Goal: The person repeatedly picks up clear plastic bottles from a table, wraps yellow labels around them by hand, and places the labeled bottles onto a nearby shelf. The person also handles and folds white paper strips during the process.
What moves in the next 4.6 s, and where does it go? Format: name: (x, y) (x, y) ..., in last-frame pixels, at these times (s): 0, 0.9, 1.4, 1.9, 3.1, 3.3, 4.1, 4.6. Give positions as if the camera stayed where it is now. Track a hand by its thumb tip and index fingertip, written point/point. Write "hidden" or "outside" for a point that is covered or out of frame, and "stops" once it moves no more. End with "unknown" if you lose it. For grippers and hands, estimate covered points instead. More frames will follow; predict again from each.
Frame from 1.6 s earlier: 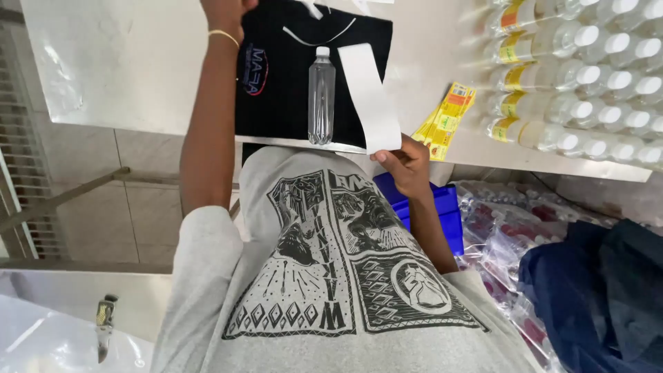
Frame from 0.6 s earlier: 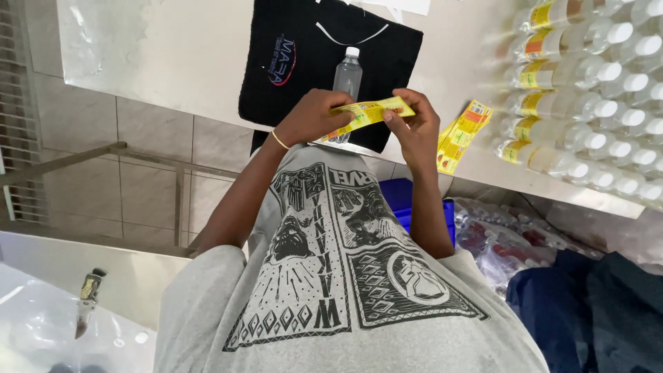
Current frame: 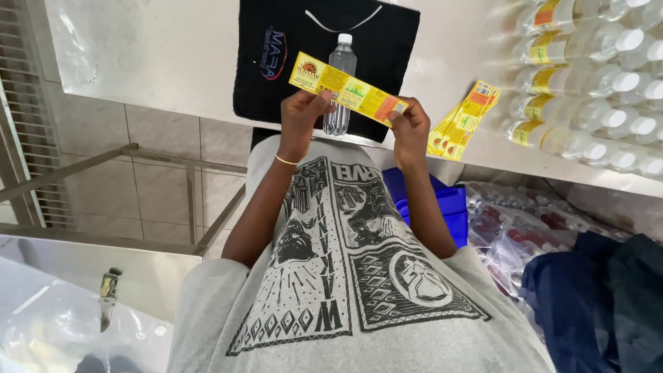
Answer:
clear plastic bottle with white cap: (340, 85) (340, 85) (340, 85) (340, 85) (340, 85) (340, 85) (346, 91) (359, 77)
yellow bottle label: (347, 90) (335, 115) (336, 115) (335, 115) (331, 114) (332, 116) (333, 110) (324, 82)
left hand: (330, 93)/(333, 93) (326, 120)/(321, 120) (326, 119)/(321, 118) (326, 119)/(320, 118) (326, 120)/(319, 121) (325, 122)/(321, 120) (303, 113)/(297, 116) (363, 128)/(333, 92)
right hand: (389, 110)/(391, 107) (365, 117)/(374, 115) (364, 116)/(372, 113) (364, 116)/(372, 113) (347, 100)/(339, 105) (361, 74)/(348, 75) (338, 73)/(344, 76) (368, 66)/(374, 60)

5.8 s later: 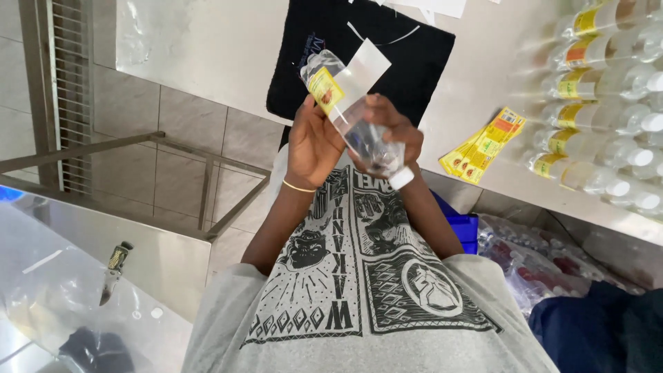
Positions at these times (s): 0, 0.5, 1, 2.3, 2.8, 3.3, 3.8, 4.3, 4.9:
clear plastic bottle with white cap: (354, 117) (376, 153) (366, 158) outside outside outside hidden hidden hidden
yellow bottle label: (334, 87) (354, 147) (360, 161) outside outside outside hidden hidden hidden
clear plastic bottle with white cap: hidden hidden hidden hidden hidden hidden (424, 91) (343, 67) (364, 76)
left hand: (307, 96)/(338, 89) (348, 182)/(352, 102) (387, 191)/(382, 132) (225, 60)/(236, 40) (235, 83)/(244, 73) (234, 74)/(253, 83) (325, 97)/(335, 107) (338, 77)/(325, 65) (373, 98)/(351, 81)
right hand: (349, 159)/(380, 137) (397, 200)/(435, 148) (424, 162)/(401, 126) outside outside unknown

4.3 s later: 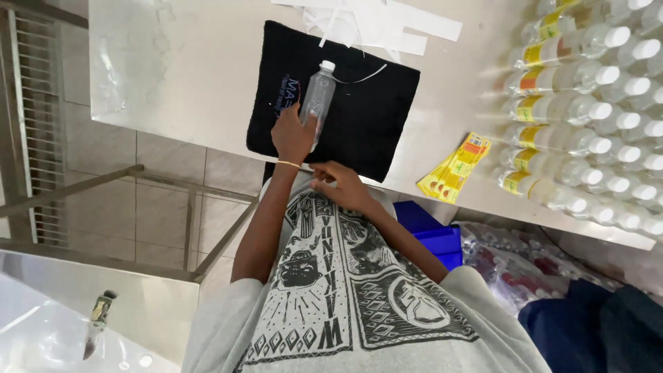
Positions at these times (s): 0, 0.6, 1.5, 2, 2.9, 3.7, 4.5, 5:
clear plastic bottle with white cap: (316, 106) (338, 112) (349, 126) stops
yellow bottle label: (462, 164) (461, 161) (359, 122) (316, 134) (341, 161) (318, 116) (388, 122) (402, 176)
left hand: (312, 116)/(299, 105) (347, 131)/(325, 118) (373, 162)/(369, 161) (354, 159)/(349, 156) (339, 182)/(336, 179) (316, 137)/(315, 138) (352, 151)/(351, 150) (304, 11)/outside
right hand: (314, 180)/(313, 164) (446, 176)/(465, 177) (386, 142)/(387, 126) (354, 164)/(365, 142) (384, 132)/(381, 132) (348, 134)/(341, 131) (365, 165)/(365, 168) (394, 193)/(388, 197)

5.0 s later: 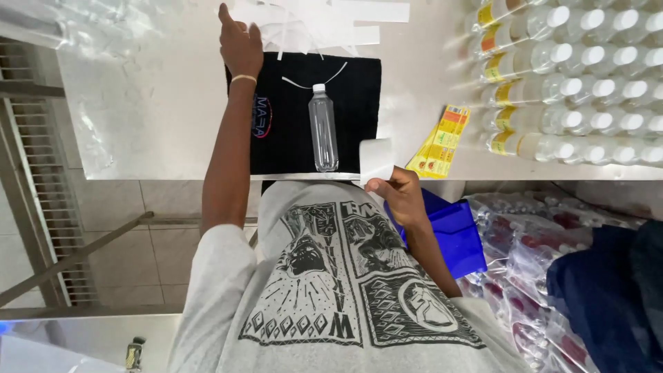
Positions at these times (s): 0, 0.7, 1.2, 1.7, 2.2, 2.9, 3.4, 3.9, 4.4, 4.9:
yellow bottle label: (376, 163) (322, 121) (326, 147) (325, 148) (325, 149) (324, 149) (324, 149) (320, 148) (322, 150) (309, 133)
left hand: (252, 28)/(236, 10) (304, 123)/(305, 118) (311, 154)/(308, 153) (312, 154)/(309, 155) (311, 152)/(309, 155) (311, 153)/(309, 156) (311, 154)/(309, 157) (310, 156)/(310, 158) (311, 157)/(312, 156) (309, 169)/(295, 153)
right hand: (370, 181)/(367, 186) (382, 144)/(388, 107) (352, 147)/(352, 144) (348, 147)/(351, 147) (347, 149)/(352, 152) (347, 148)/(349, 150) (359, 144)/(367, 140) (331, 98)/(322, 100) (319, 112)/(340, 96) (333, 109)/(339, 103)

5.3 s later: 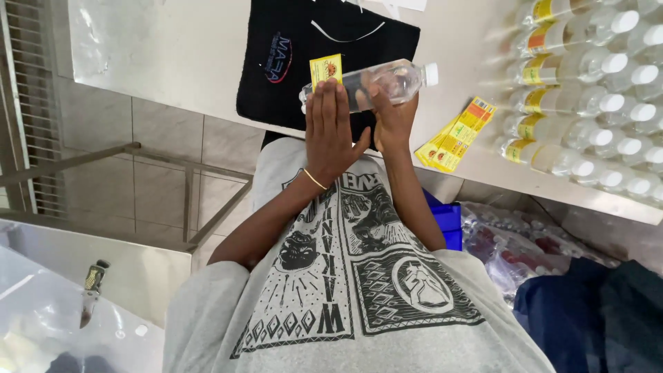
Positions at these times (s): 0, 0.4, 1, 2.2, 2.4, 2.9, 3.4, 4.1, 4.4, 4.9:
clear plastic bottle with white cap: (368, 87) (368, 114) (358, 128) (459, 49) outside outside outside hidden hidden hidden
yellow bottle label: (327, 81) (331, 127) (338, 97) (428, 34) outside outside outside hidden hidden hidden
clear plastic bottle with white cap: hidden hidden hidden hidden hidden hidden hidden hidden outside (341, 47)
left hand: (369, 124)/(341, 88) (334, 106)/(338, 73) (290, 112)/(329, 97) (126, 112)/(134, 73) (135, 111)/(144, 81) (157, 100)/(161, 79) (180, 89)/(188, 72) outside outside (344, 66)/(324, 34)
right hand: (371, 86)/(391, 70) (358, 135)/(391, 91) (349, 171)/(400, 149) (462, 51)/(496, 40) outside outside outside (368, 96)/(388, 69) (374, 147)/(389, 135) (386, 120)/(402, 108)

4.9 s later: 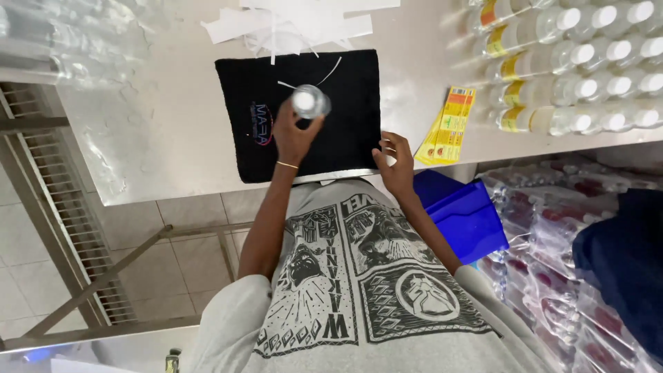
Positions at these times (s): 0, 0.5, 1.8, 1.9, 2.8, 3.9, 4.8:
clear plastic bottle with white cap: (309, 103) (329, 113) (280, 130) (267, 128) (323, 126) (314, 139) (314, 139)
yellow bottle label: hidden hidden (445, 133) (445, 133) (448, 116) (320, 133) (276, 173)
left hand: (317, 115)/(290, 97) (320, 117)/(320, 92) (267, 133)/(256, 123) (267, 132)/(250, 124) (337, 128)/(302, 117) (352, 144)/(349, 139) (326, 164)/(325, 162)
right hand: (373, 147)/(383, 131) (347, 131)/(339, 96) (301, 171)/(295, 154) (313, 170)/(307, 156) (434, 134)/(455, 128) (352, 146)/(351, 128) (326, 170)/(327, 153)

